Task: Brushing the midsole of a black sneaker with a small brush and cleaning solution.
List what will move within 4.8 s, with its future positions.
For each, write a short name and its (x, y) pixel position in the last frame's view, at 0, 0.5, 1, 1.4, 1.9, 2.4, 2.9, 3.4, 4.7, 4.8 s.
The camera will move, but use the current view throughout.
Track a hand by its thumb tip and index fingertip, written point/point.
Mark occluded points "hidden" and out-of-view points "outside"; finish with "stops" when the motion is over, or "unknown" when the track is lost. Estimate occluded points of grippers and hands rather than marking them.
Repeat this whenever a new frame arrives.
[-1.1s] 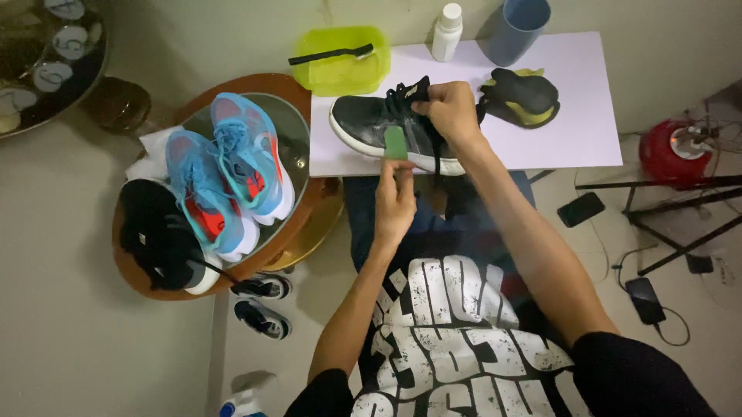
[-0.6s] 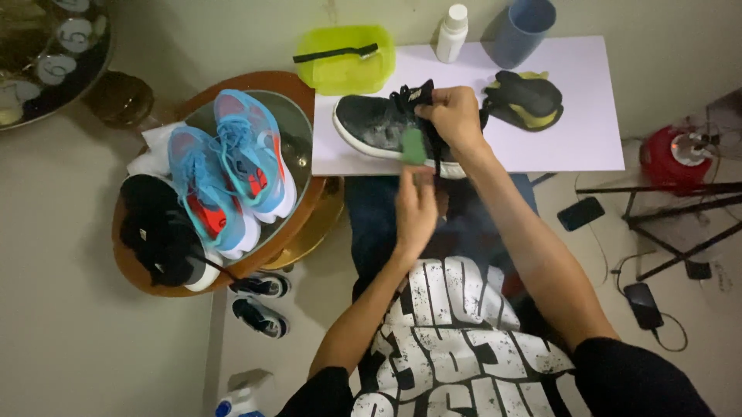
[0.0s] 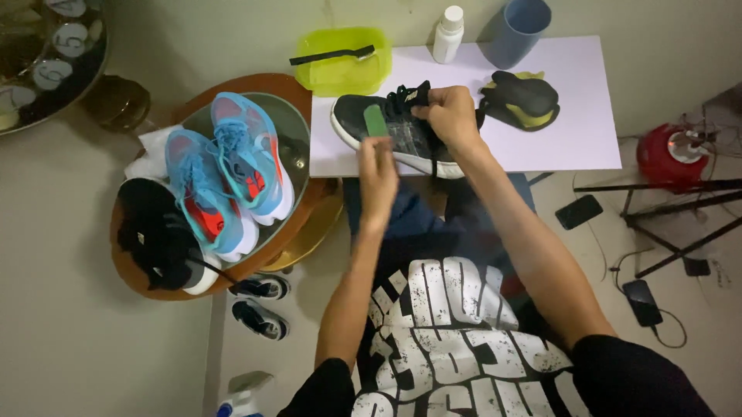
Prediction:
black sneaker with white midsole: (400, 129) (400, 129) (401, 128) (399, 135) (399, 136) (399, 136) (404, 126) (407, 122) (410, 117) (411, 117)
small green scrub brush: (377, 130) (378, 136) (377, 150) (368, 151) (360, 137) (361, 134) (446, 152) (400, 132) (431, 142) (420, 138)
left hand: (387, 146)/(390, 142) (380, 158)/(386, 149) (384, 167)/(392, 168) (369, 171)/(377, 171) (359, 154)/(370, 154) (363, 148)/(374, 147) (448, 184)/(455, 178) (394, 162)/(398, 147) (413, 139)/(406, 139) (401, 135)/(394, 144)
right hand: (421, 111)/(422, 107) (416, 114)/(417, 109) (415, 111)/(416, 101) (414, 118)/(412, 108) (415, 124)/(413, 116) (413, 126)/(413, 118) (421, 100)/(431, 100) (448, 95)/(440, 93) (481, 89)/(464, 100) (483, 89)/(466, 99)

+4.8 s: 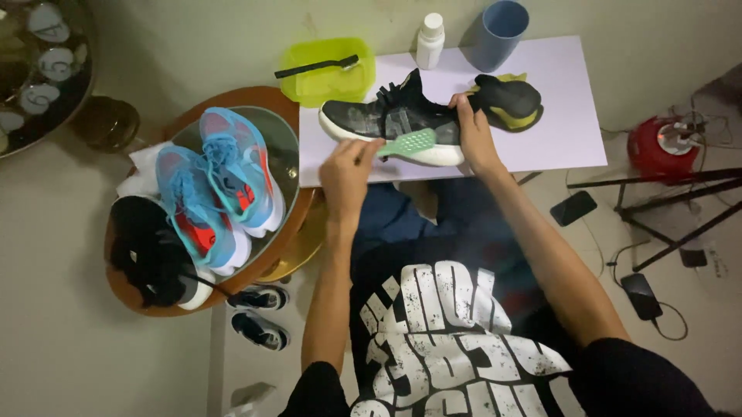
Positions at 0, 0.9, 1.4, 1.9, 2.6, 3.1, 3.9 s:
black sneaker with white midsole: (394, 124) (395, 128) (393, 133) (391, 141) (393, 132) stops
small green scrub brush: (402, 145) (410, 139) (399, 151) (397, 152) (404, 140) (401, 137) (420, 159)
left hand: (384, 143)/(378, 153) (392, 147)/(395, 167) (400, 174)/(392, 190) (395, 171)/(406, 186) (408, 160)/(420, 166) (411, 154)/(419, 157) (419, 176)/(430, 196)
right hand: (463, 94)/(448, 104) (464, 97)/(452, 112) (448, 101)/(455, 100) (419, 149)/(425, 146) (424, 130)/(423, 133) (424, 128)/(426, 132) (424, 117)/(421, 122)

